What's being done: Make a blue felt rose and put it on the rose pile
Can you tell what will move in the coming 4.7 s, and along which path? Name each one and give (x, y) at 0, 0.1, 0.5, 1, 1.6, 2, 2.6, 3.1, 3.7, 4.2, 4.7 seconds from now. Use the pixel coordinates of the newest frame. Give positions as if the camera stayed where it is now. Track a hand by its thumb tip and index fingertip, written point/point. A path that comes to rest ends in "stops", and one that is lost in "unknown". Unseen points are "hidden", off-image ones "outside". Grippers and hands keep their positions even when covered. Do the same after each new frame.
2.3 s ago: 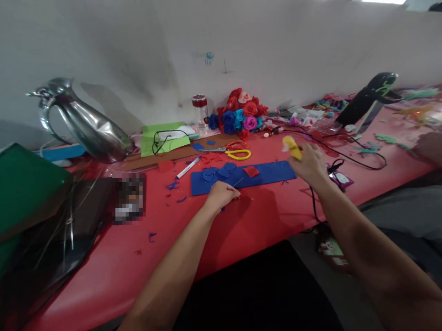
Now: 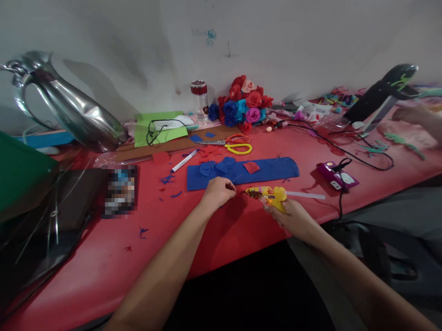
yellow hot glue gun: (274, 197) (274, 197) (274, 197) (275, 197) (282, 194) (271, 201) (270, 200) (273, 195) (278, 152) (282, 154) (282, 154)
left hand: (232, 195)/(236, 194) (232, 195)/(236, 194) (232, 195)/(235, 194) (232, 195)/(236, 194) (232, 195)/(236, 194) (233, 194)/(236, 194) (232, 195)/(236, 194) (232, 194)/(236, 194) (232, 192)/(235, 192) (227, 177)/(234, 182) (229, 182)/(236, 183)
right hand: (263, 205)/(275, 216) (263, 205)/(274, 215) (263, 205)/(269, 214) (264, 205)/(268, 214) (269, 201)/(266, 199) (261, 209)/(257, 208) (260, 207)/(257, 207) (265, 202)/(263, 204) (281, 154)/(280, 151) (250, 189)/(245, 190) (247, 190)/(243, 192)

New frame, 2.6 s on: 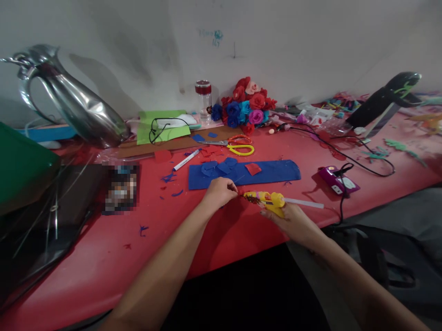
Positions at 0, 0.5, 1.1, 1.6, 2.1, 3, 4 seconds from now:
yellow hot glue gun: (271, 201) (274, 197) (279, 154) (283, 156) stops
thin wire stem with red petal: (239, 193) (239, 192) (239, 189) (241, 186) (240, 186) (244, 195) (220, 163)
left hand: (233, 195)/(237, 195) (233, 195)/(237, 194) (233, 192)/(236, 193) (228, 177)/(235, 183) (230, 182)/(237, 184) (238, 192)/(240, 195) (217, 160)/(214, 166)
right hand: (261, 209)/(258, 208) (266, 204)/(264, 205) (282, 157)/(281, 153) (251, 190)/(246, 191) (247, 191)/(244, 193) (256, 207)/(251, 207) (232, 155)/(232, 157)

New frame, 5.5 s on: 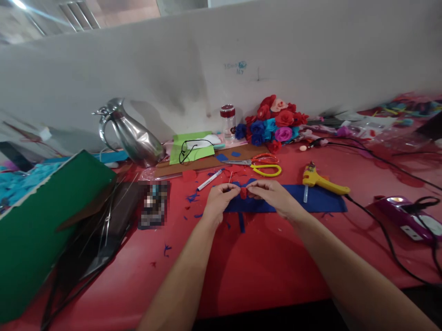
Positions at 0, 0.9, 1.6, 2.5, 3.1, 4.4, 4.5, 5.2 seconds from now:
right hand: (248, 190)/(246, 193) (252, 184)/(251, 189) (251, 182)/(253, 187) (251, 181)/(252, 186) (251, 183)/(252, 187) stops

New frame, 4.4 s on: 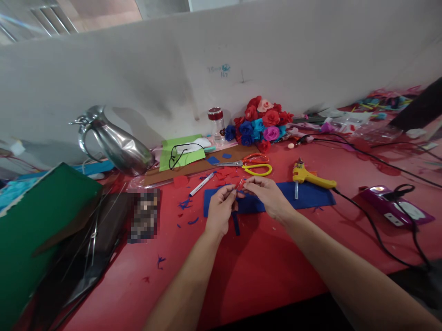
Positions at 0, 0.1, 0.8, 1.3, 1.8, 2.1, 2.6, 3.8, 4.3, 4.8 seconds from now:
left hand: (239, 190)/(238, 188) (240, 189)/(238, 189) (239, 188)/(234, 193) (238, 188)/(234, 190) (236, 188)/(231, 190) (233, 186)/(229, 187) (234, 186)/(233, 189) stops
right hand: (244, 185)/(244, 187) (244, 185)/(244, 187) (243, 187)/(245, 190) (243, 186)/(244, 188) (230, 200)/(231, 202) (234, 199)/(232, 202) (235, 199)/(232, 202) (234, 198)/(235, 197) (237, 192)/(240, 196) (237, 193)/(239, 197)

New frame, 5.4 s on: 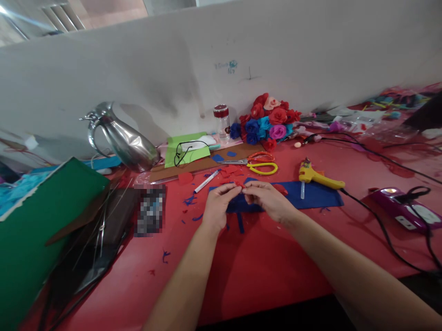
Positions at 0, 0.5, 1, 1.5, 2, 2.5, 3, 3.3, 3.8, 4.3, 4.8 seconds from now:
left hand: (244, 189)/(239, 188) (244, 187)/(238, 188) (244, 188)/(237, 189) (243, 187)/(237, 188) (242, 187)/(237, 190) (243, 187)/(234, 190) (242, 188)/(231, 195) (242, 187)/(235, 192) stops
right hand: (242, 192)/(247, 196) (241, 191)/(244, 191) (240, 193)/(243, 194) (239, 191)/(243, 198) (238, 192)/(241, 196) (238, 194)/(240, 203) (236, 196)/(238, 204) (237, 195)/(239, 203) (238, 193)/(240, 201) stops

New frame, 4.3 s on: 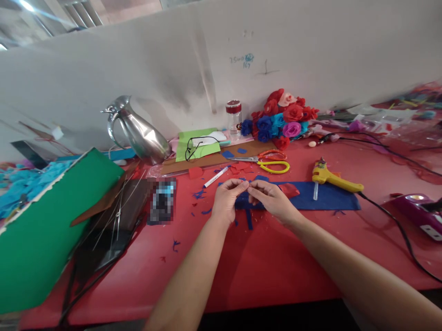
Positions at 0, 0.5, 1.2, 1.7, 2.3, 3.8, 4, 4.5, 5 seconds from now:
thin wire stem with red petal: (248, 187) (248, 187) (250, 185) (249, 185) (250, 183) (249, 185) (241, 184) (231, 184) (249, 185)
left hand: (252, 183)/(244, 187) (252, 184)/(244, 187) (251, 186)/(246, 190) (252, 184)/(250, 188) (253, 183)/(251, 186) (250, 182)/(246, 188) (239, 175)/(236, 182) (226, 171)/(223, 179) (251, 181)/(245, 184)
right hand: (246, 189)/(248, 195) (245, 189)/(248, 195) (247, 188)/(247, 194) (247, 188)/(249, 194) (249, 187)/(251, 196) (250, 190)/(251, 198) (249, 191)/(246, 196) (259, 180)/(258, 187) (251, 190)/(249, 191)

